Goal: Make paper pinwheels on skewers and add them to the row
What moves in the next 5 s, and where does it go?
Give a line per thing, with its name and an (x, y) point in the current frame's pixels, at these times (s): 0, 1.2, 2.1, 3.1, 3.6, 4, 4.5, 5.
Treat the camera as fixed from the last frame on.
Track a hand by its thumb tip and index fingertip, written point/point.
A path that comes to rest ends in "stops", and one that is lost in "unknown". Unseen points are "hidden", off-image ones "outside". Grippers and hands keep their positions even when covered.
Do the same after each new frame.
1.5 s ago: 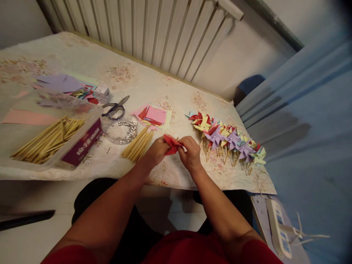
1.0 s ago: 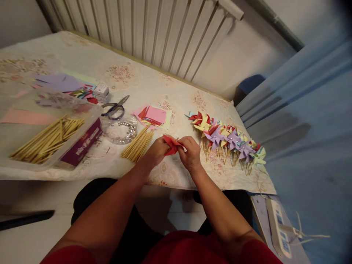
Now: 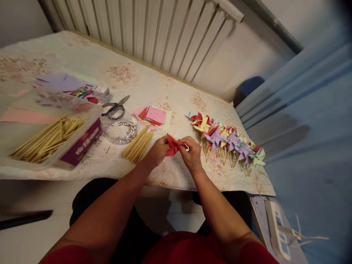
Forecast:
red paper pinwheel on a skewer: (173, 144) (168, 155) (168, 157) (169, 154) (169, 154) (169, 152) (169, 147) (171, 145)
left hand: (177, 146)/(175, 144) (173, 138)/(170, 141) (172, 140)/(169, 142) (173, 140)/(170, 143) (173, 141)/(169, 143) (172, 140)/(169, 141) (173, 142)/(170, 141) (175, 148)/(172, 143)
right hand: (178, 143)/(177, 145) (176, 154)/(173, 158) (175, 156)/(173, 160) (176, 153)/(173, 157) (176, 153)/(173, 157) (176, 150)/(174, 154) (175, 144)/(173, 147) (176, 144)/(173, 145)

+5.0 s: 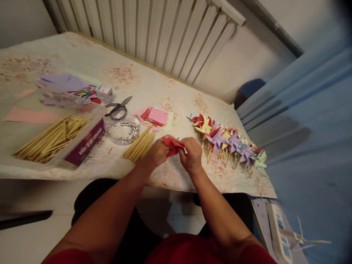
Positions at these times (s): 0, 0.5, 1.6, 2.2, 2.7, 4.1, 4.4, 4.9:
red paper pinwheel on a skewer: (173, 146) (173, 146) (173, 145) (174, 144) (177, 145) (188, 136) (183, 132) (181, 132)
left hand: (177, 149)/(175, 144) (177, 149)/(176, 144) (177, 148)/(175, 145) (179, 145)/(177, 143) (180, 145)/(179, 143) (181, 153)/(177, 155) (181, 153)/(177, 153) (177, 152)/(176, 150)
right hand: (179, 145)/(176, 146) (180, 145)/(177, 146) (180, 145)/(177, 147) (179, 143)/(178, 143) (179, 144)/(180, 141) (198, 137)/(196, 138) (184, 150)/(182, 151) (181, 149)/(178, 152)

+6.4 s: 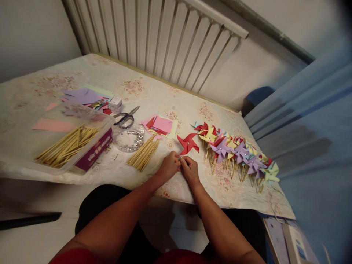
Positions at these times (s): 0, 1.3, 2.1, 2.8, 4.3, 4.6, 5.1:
left hand: (179, 163)/(179, 158) (179, 165)/(181, 154) (179, 164)/(183, 154) (179, 163)/(182, 155) (165, 169)/(167, 169) stops
right hand: (181, 159)/(180, 164) (181, 159)/(180, 163) (181, 159)/(179, 163) (181, 159)/(180, 163) (183, 160)/(180, 162) (184, 162)/(181, 164) (185, 168)/(183, 167)

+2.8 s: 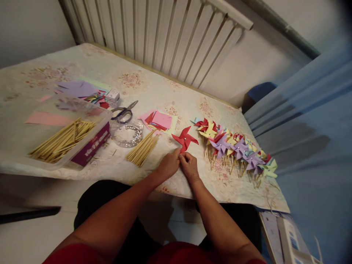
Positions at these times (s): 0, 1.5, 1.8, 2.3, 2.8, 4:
left hand: (178, 159)/(181, 151) (164, 165)/(166, 165) stops
right hand: (180, 155)/(179, 159) (182, 156)/(179, 158) (184, 158)/(181, 159) (185, 164)/(182, 162) stops

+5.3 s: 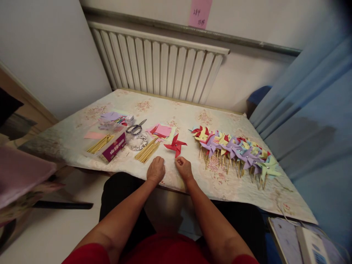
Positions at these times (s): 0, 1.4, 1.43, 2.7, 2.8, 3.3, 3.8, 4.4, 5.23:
red paper pinwheel on a skewer: (176, 145) (171, 148) (171, 148) (172, 148) (172, 147) (172, 148) (172, 147) (172, 147) (182, 153)
right hand: (176, 162)/(175, 161) (175, 164)/(173, 163) (175, 164)/(173, 163) (175, 163)/(173, 162) (175, 163)/(173, 163) (175, 164)/(174, 163) (175, 163)/(174, 162) (175, 163)/(174, 162) (187, 171)/(185, 168)

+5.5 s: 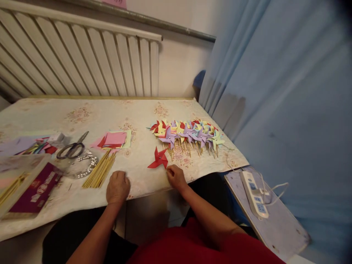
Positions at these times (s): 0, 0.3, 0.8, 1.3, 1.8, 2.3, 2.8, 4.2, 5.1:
red paper pinwheel on a skewer: (159, 158) (182, 151) (197, 142) (195, 140) stops
right hand: (169, 172)/(166, 171) (187, 164)/(184, 164) (198, 156)/(195, 156) stops

